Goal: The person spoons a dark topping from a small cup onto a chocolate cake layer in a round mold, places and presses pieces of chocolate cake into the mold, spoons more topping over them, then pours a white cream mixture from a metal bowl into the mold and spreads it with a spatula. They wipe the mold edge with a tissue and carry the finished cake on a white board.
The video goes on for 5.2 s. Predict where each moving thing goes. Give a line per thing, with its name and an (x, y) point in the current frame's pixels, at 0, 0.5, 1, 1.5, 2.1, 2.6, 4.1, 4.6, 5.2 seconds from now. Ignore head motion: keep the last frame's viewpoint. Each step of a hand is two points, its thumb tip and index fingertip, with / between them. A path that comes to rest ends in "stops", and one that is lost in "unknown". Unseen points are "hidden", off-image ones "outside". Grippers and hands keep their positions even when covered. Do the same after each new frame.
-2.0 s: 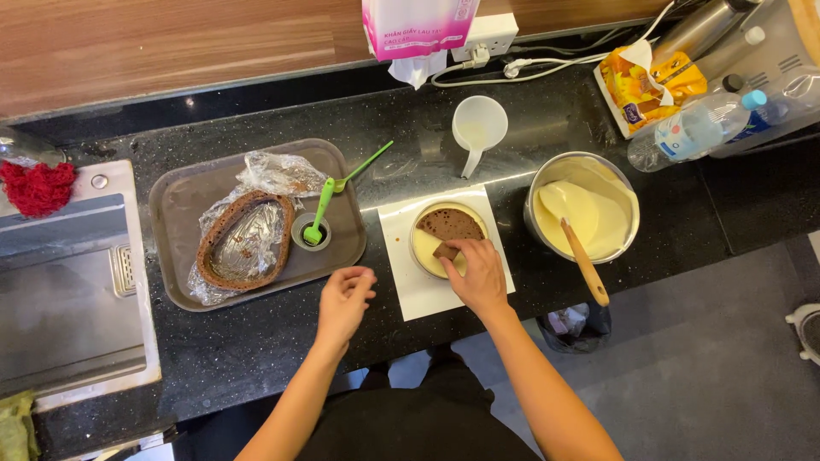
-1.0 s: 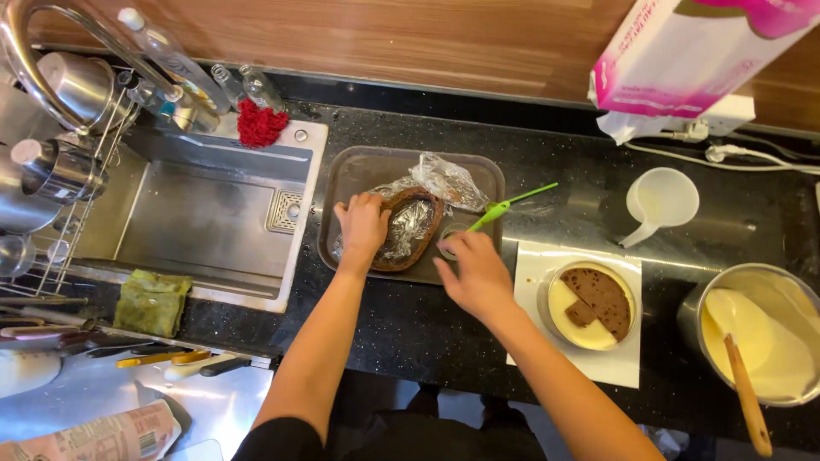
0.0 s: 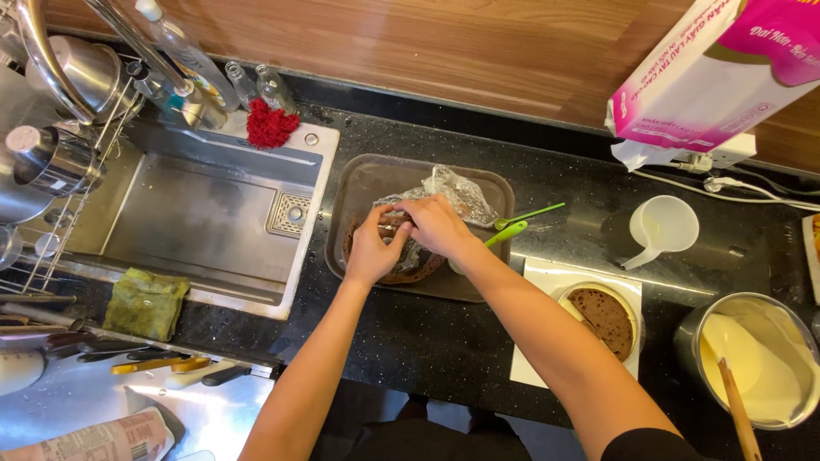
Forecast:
oblong chocolate cake piece: hidden (391, 231) (389, 228) (438, 282) (604, 367) (615, 389) (620, 359) (613, 354) hidden
rectangular chocolate cake piece: hidden hidden hidden hidden hidden hidden (570, 327) (577, 327) (593, 324)
left hand: (407, 228)/(394, 211) (399, 240)/(381, 224) (387, 234)/(379, 226) (448, 302)/(447, 285) (601, 380)/(608, 357) (592, 361)/(592, 372) (590, 326)/(582, 324) (600, 329)/(592, 321) (601, 343)/(627, 316)
right hand: (406, 230)/(400, 211) (405, 236)/(402, 221) (414, 238)/(410, 222) (456, 276)/(452, 271) (596, 382)/(608, 350) (607, 388)/(609, 374) (631, 366)/(628, 355) (611, 363)/(623, 362) (589, 337)/(591, 330)

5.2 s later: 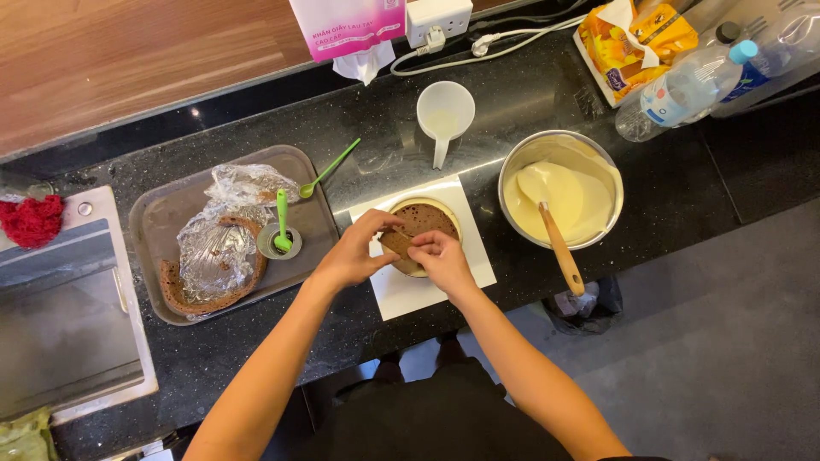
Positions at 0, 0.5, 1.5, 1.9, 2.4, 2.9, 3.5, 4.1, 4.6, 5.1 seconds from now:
ring of chocolate cake trimmings: (215, 270) (215, 270) (215, 270) (215, 270) (215, 270) (215, 270) (215, 270) (212, 272) (205, 288) (212, 273)
small chocolate cake scrap: hidden hidden hidden hidden hidden hidden hidden hidden (187, 267) (210, 260)
left hand: (397, 259)/(403, 224) (398, 247)/(388, 219) (404, 242)/(400, 233) (398, 251)/(388, 251) (392, 251)/(386, 249) (392, 248)/(389, 247) (256, 265)/(243, 261) (223, 229)/(198, 218) (193, 258)/(189, 251) (176, 253)/(176, 249)
right hand: (409, 252)/(414, 243) (407, 252)/(415, 247) (418, 259)/(419, 246) (420, 256)/(423, 246) (422, 254)/(424, 246) (422, 253)/(424, 248) (416, 246)/(420, 238) (263, 272)/(260, 256) (204, 282)/(197, 259) (216, 275)/(205, 252)

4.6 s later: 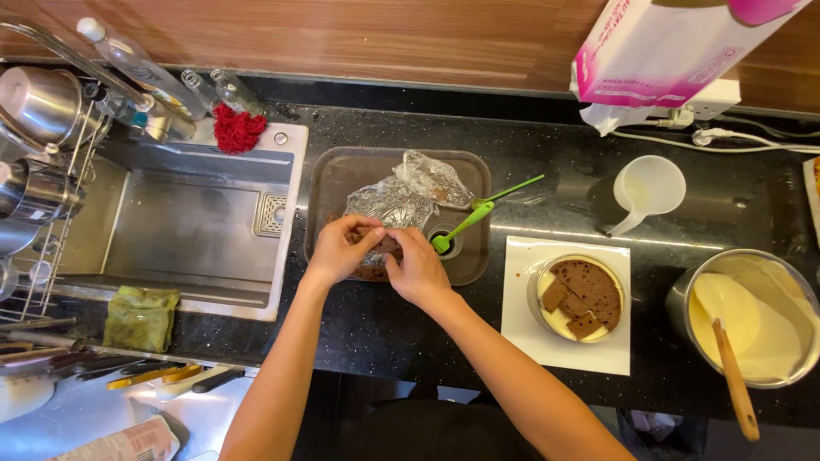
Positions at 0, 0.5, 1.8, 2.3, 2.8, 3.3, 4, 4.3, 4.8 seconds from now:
small chocolate cake scrap: (374, 239) (395, 242) (499, 293) (578, 323) (567, 320) (577, 324) hidden hidden hidden
small chocolate cake scrap: hidden hidden hidden hidden hidden (531, 309) (573, 288) (581, 291) (565, 295)
left hand: (381, 234)/(378, 226) (365, 222)/(364, 217) (487, 281)/(492, 305) (498, 282)/(506, 300) (501, 294)/(507, 309) (523, 310)/(536, 290) (583, 300)/(571, 274) (584, 300)/(580, 280) (534, 282)/(521, 268)
right hand: (385, 260)/(387, 237) (393, 258)/(395, 234) (494, 297)/(494, 280) (575, 333)/(575, 319) (567, 325)/(572, 318) (577, 318)/(574, 312) (578, 300)/(579, 292) (579, 297)/(580, 284) (568, 284)/(570, 279)

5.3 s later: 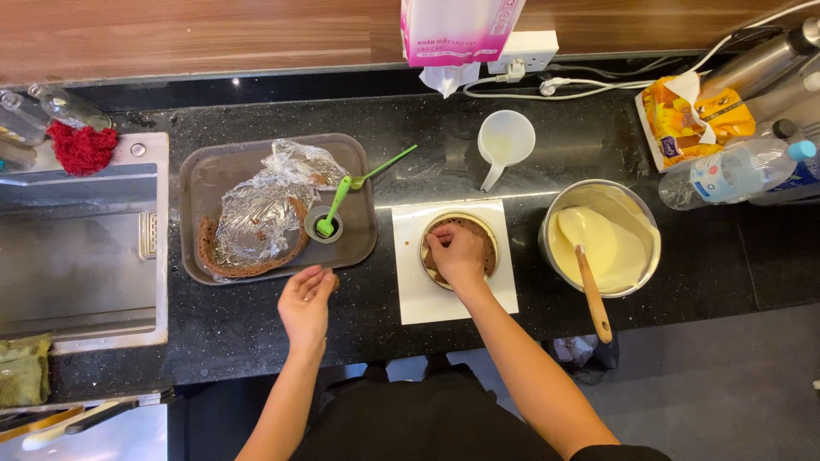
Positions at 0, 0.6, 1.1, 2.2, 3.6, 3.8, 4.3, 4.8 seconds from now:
left hand: (333, 275)/(318, 267) (261, 254)/(244, 253) (217, 229)/(204, 221) (239, 236)/(230, 232) (462, 278)/(458, 266) (469, 280)/(466, 273) (474, 282)/(464, 272) (456, 272)/(450, 265)
right hand: (430, 239)/(434, 237) (431, 246)/(438, 241) (384, 244)/(390, 236) (253, 227)/(254, 220) (481, 276)/(484, 276) (488, 276)/(491, 277) (490, 275)/(497, 273) (478, 255)/(484, 247)

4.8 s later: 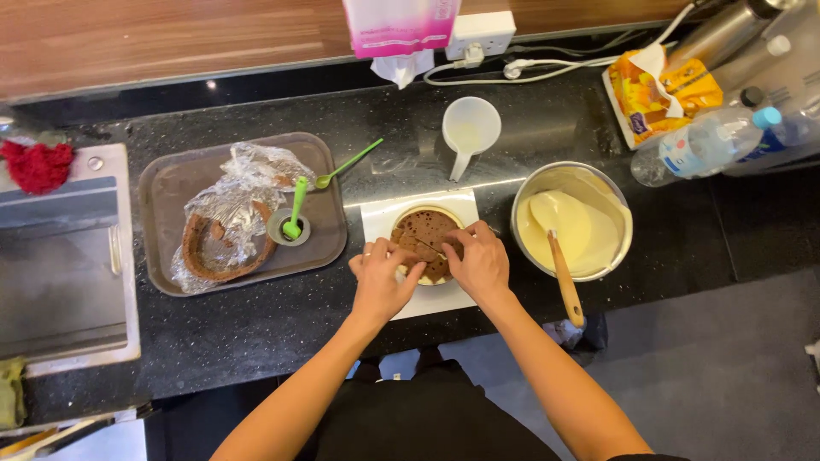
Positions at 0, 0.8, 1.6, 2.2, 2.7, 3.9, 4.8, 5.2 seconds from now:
green silicone brush: (296, 207) (296, 207) (449, 255) (481, 241) (454, 248) (461, 243) (463, 246) (492, 234)
small clear cup: (290, 228) (290, 233) (395, 257) (386, 238) (404, 246) (405, 250) (425, 245) (402, 231)
left hand: (422, 268)/(415, 262) (312, 243)/(275, 219) (416, 276)/(402, 239) (392, 254)/(379, 220) (420, 261)/(415, 227) (419, 264)/(422, 228) (428, 265)/(428, 225) (402, 250)/(400, 214)
right hand: (445, 249)/(451, 241) (359, 251)/(365, 233) (466, 243)/(446, 257) (494, 235)/(484, 243) (464, 242)/(449, 254) (490, 230)/(468, 244) (472, 240)/(457, 250) (518, 225)/(501, 234)

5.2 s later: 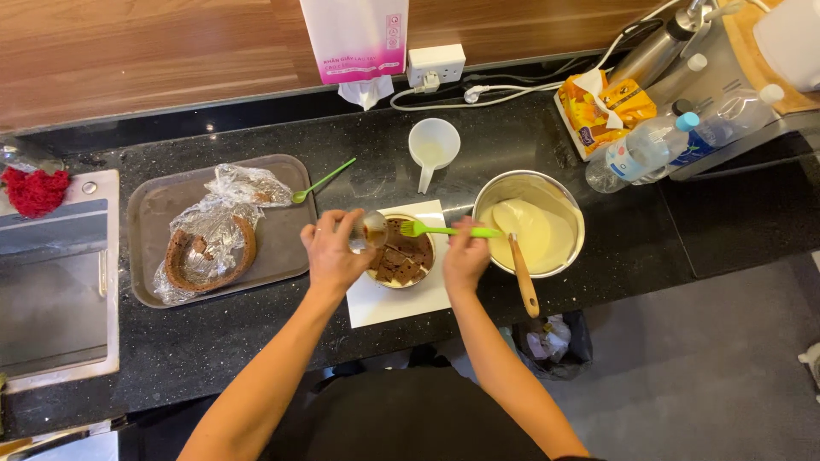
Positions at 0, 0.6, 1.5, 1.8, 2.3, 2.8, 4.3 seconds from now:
green silicone brush: (450, 230) (420, 238) (426, 247) (427, 239) (465, 245) (423, 237) (445, 248)
small clear cup: (366, 230) (383, 238) (376, 243) (375, 243) (370, 238) (371, 244) (373, 251)
left hand: (367, 247)/(362, 213) (388, 252)/(381, 217) (387, 258)/(381, 221) (387, 257)/(381, 220) (376, 253)/(366, 217) (381, 258)/(372, 221) (378, 265)/(368, 230)
right hand: (469, 219)/(455, 228) (421, 225)/(411, 238) (432, 239)/(424, 248) (455, 225)/(437, 238) (470, 231)/(462, 244) (451, 220)/(437, 232) (448, 237)/(441, 249)

